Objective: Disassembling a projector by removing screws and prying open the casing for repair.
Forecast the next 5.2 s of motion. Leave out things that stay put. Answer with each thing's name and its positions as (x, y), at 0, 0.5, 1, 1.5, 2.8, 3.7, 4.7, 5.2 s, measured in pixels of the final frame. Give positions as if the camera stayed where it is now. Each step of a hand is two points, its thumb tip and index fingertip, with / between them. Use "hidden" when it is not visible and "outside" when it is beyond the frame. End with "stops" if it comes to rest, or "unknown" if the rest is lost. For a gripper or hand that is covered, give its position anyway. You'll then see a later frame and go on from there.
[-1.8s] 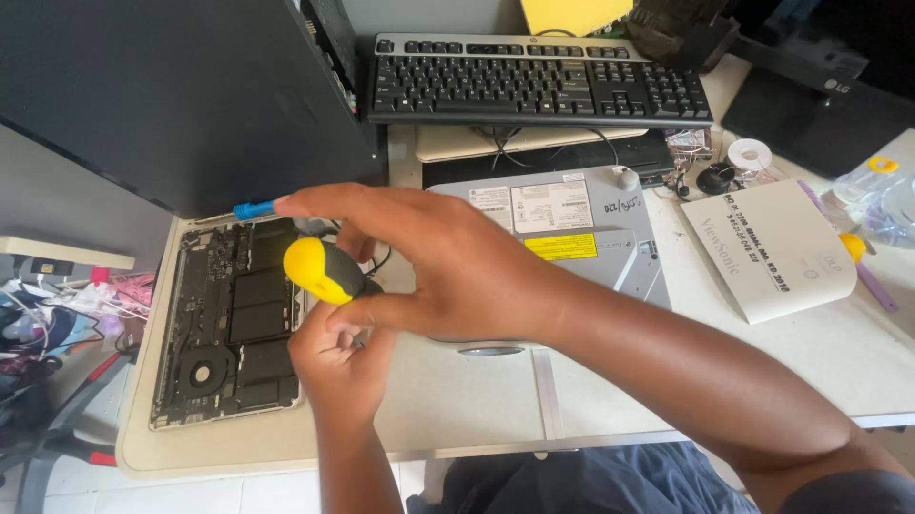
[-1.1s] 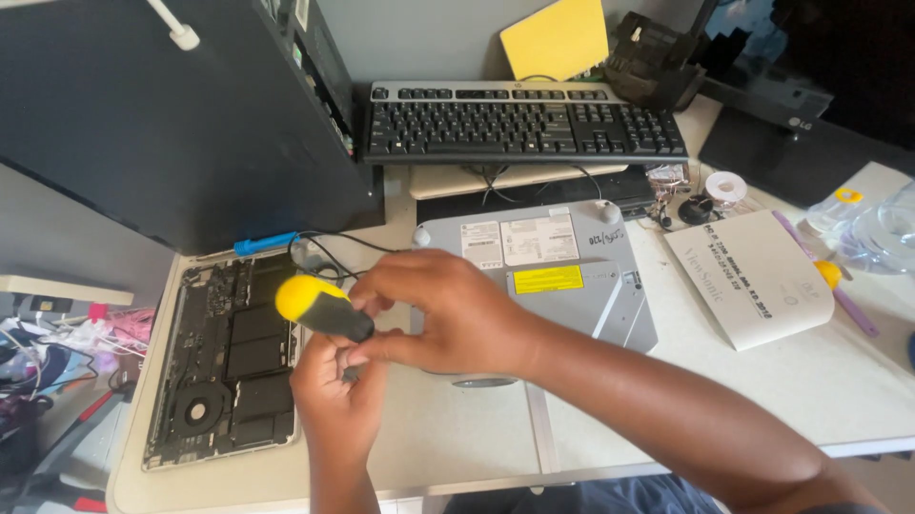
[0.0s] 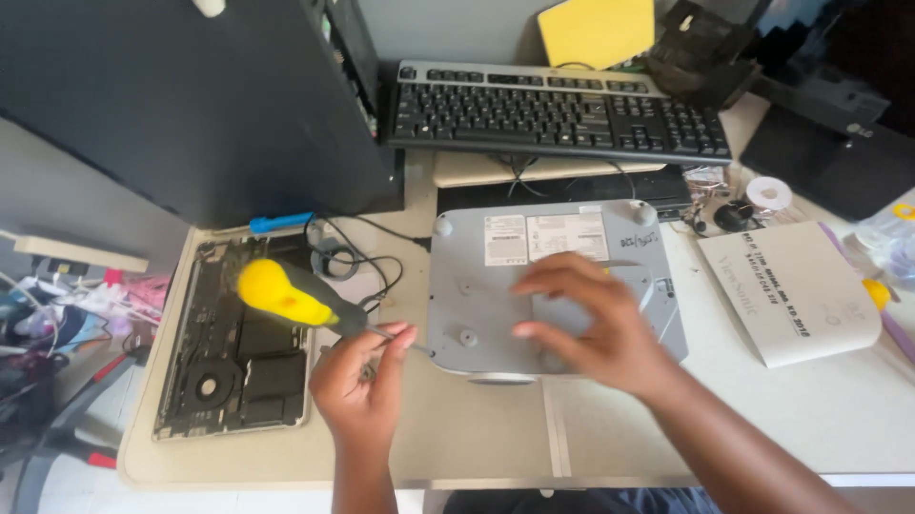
yellow and black screwdriver: (347, 320) (287, 197) (415, 261) (417, 281) stops
white and grey projector: (550, 288) (550, 288) (550, 288) (550, 288) (560, 275) (563, 251) (573, 260) (588, 293)
left hand: (406, 334)/(403, 335) (329, 269)/(344, 265) (411, 311)/(401, 323) (409, 310)/(391, 310) (484, 299)/(429, 265) (491, 312)/(419, 276) (408, 292)/(411, 265) (423, 299)/(441, 237)
right hand: (517, 335)/(514, 291) (703, 324)/(708, 306) (692, 345)/(691, 335) (705, 335)/(693, 323) (661, 315)/(692, 236) (628, 318)/(670, 249) (757, 223)/(671, 216) (767, 231)/(707, 216)

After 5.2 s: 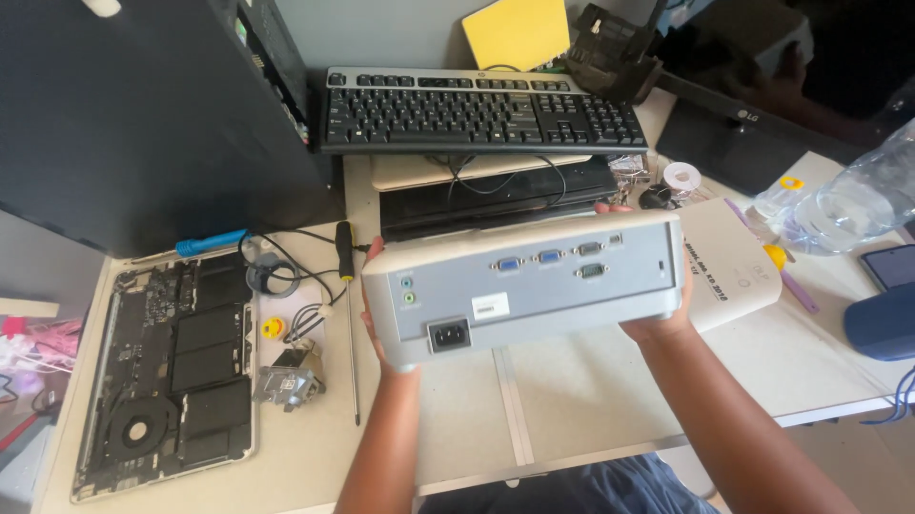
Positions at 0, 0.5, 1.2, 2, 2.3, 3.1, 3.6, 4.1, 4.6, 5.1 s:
white and grey projector: (522, 286) (530, 311) (532, 327) (504, 301) (492, 285) (527, 334) (509, 255) (502, 258) (500, 245) (512, 234)
left hand: (364, 311)/(378, 246) (352, 342)/(388, 255) (353, 382)/(397, 269) (334, 327)/(380, 240) (306, 316)/(363, 234) (334, 374)/(389, 268) (325, 257)/(361, 227) (440, 277)/(386, 244) (433, 245)/(404, 226) (422, 239)/(407, 222)
right hand: (675, 213)/(624, 204) (652, 221)/(599, 211) (659, 236)/(596, 227) (678, 195)/(606, 189) (689, 188)/(605, 185) (698, 277)/(635, 261) (715, 243)/(624, 220) (693, 171)/(591, 178) (643, 325)/(647, 305) (538, 392)/(521, 384)

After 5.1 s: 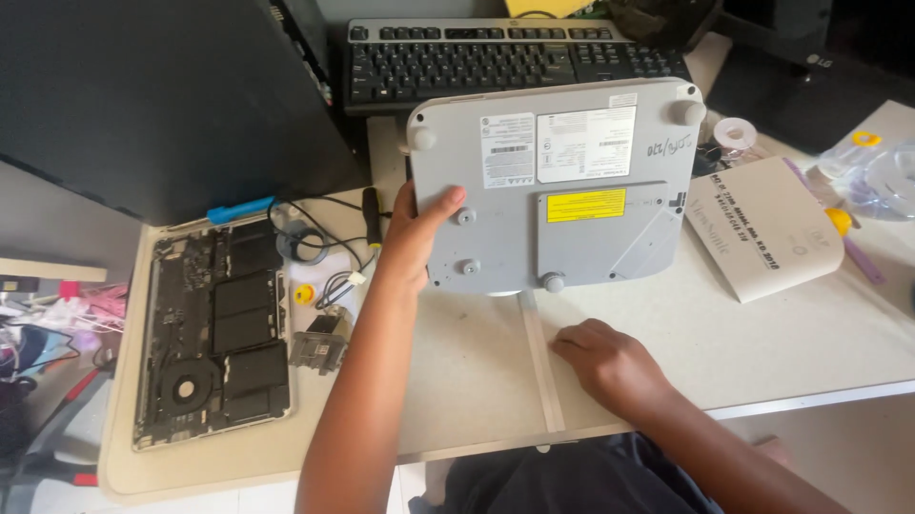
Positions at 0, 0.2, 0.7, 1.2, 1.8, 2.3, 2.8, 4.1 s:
left hand: (458, 192)/(440, 175) (466, 186)/(437, 175) stops
right hand: (572, 351)/(555, 343) (527, 343)/(525, 351) (458, 312)/(439, 304) (447, 333)/(450, 339) (474, 348)/(488, 358) (489, 343)/(491, 350) (495, 337)/(490, 343) (505, 347)/(500, 348)

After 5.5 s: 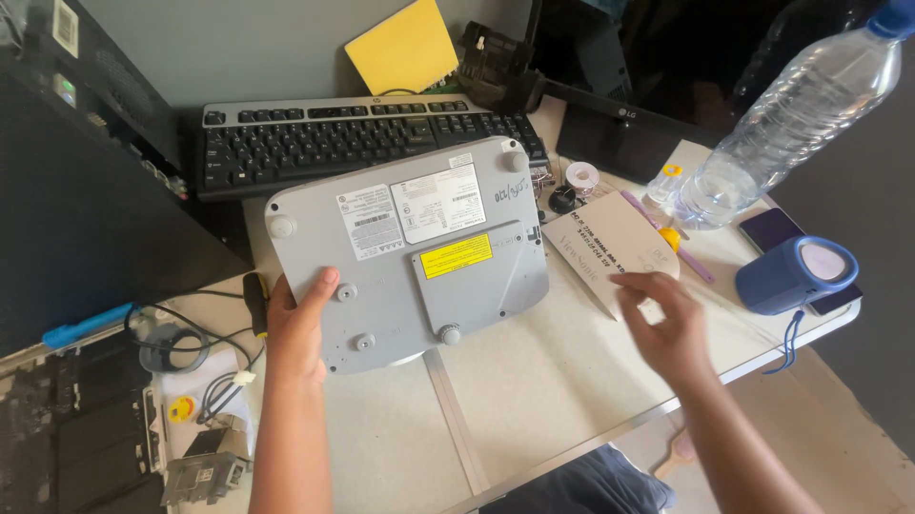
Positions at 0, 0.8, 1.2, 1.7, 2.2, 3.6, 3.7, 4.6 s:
yellow and black screwdriver: (259, 328) (259, 328) (259, 328) (259, 328) (259, 328) (533, 259) (622, 170) (606, 120)
white and grey projector: (412, 257) (400, 268) (409, 307) (457, 337) stops
left hand: (342, 264)/(324, 264) (310, 295)/(303, 293) (292, 352)/(292, 333) (347, 370)/(362, 363) (316, 389)/(298, 361) (424, 425)/(428, 405) (439, 406)/(411, 356) (457, 425)/(411, 386)
right hand: (617, 291)/(609, 280) (551, 294)/(534, 220) (574, 339)/(554, 257) (586, 338)/(562, 301) (592, 345)/(572, 292) (586, 182)/(578, 141) (723, 72)/(734, 41) (647, 44)/outside

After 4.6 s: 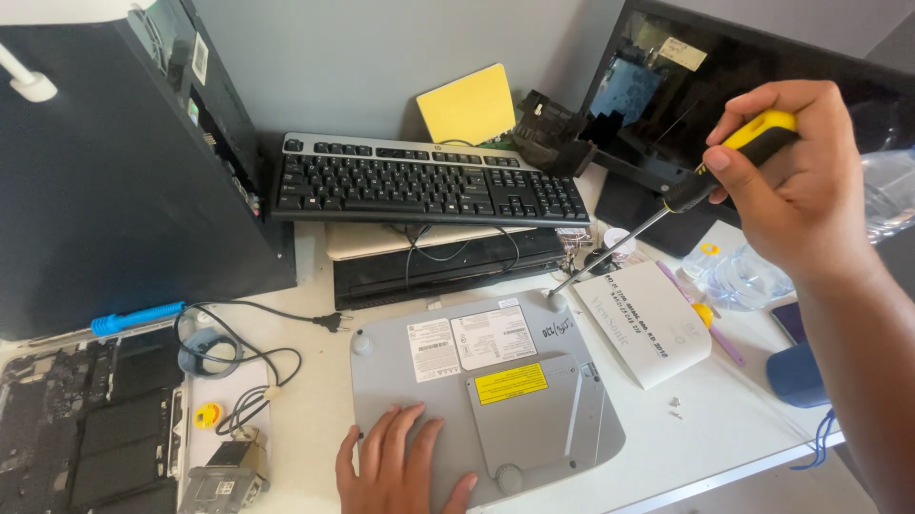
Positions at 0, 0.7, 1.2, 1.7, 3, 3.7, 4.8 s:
yellow and black screwdriver: (669, 207) (675, 187) (685, 186) (678, 191) (596, 230) stops
left hand: (475, 474)/(433, 426) (475, 475)/(433, 426) (471, 476)/(432, 426) (472, 474)/(431, 426) (474, 474)/(438, 426) (473, 468)/(440, 425) (572, 269)/(585, 271)
right hand: (712, 147)/(746, 107) (720, 112)/(741, 85) (731, 116)/(751, 92) (727, 116)/(748, 91) (598, 213)/(689, 202) (601, 250)/(626, 192) (569, 219)/(616, 216)

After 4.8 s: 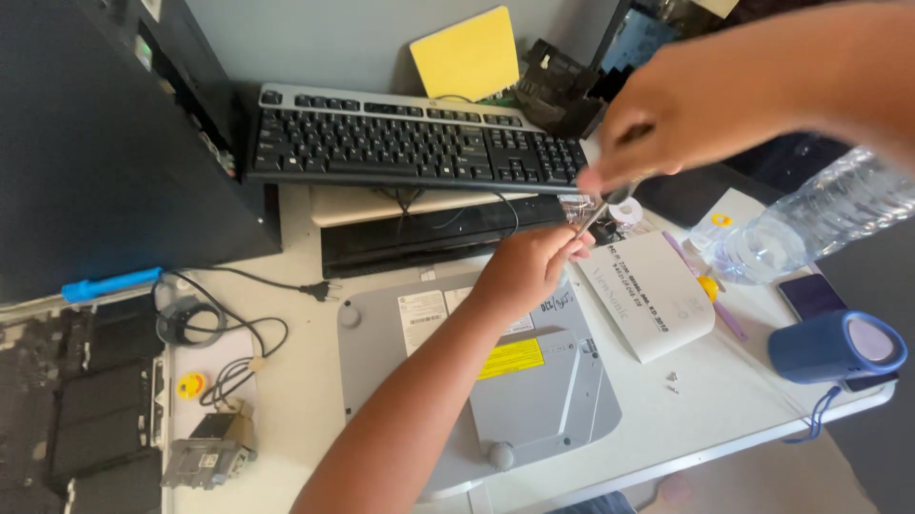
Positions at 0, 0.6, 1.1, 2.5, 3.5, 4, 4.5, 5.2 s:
left hand: (574, 241)/(587, 243) (576, 243)/(583, 243) (576, 242)/(586, 242) (573, 256)/(583, 255) (580, 253)/(563, 257) (578, 258)/(583, 250) (580, 251)/(579, 255) (575, 247)/(585, 242)
right hand: (575, 187)/(626, 184) (664, 173)/(636, 142) (643, 161)/(663, 117) (652, 184)/(635, 174) (665, 177)/(628, 170) (672, 168)/(638, 161) (655, 169)/(638, 141) (622, 177)/(636, 107)

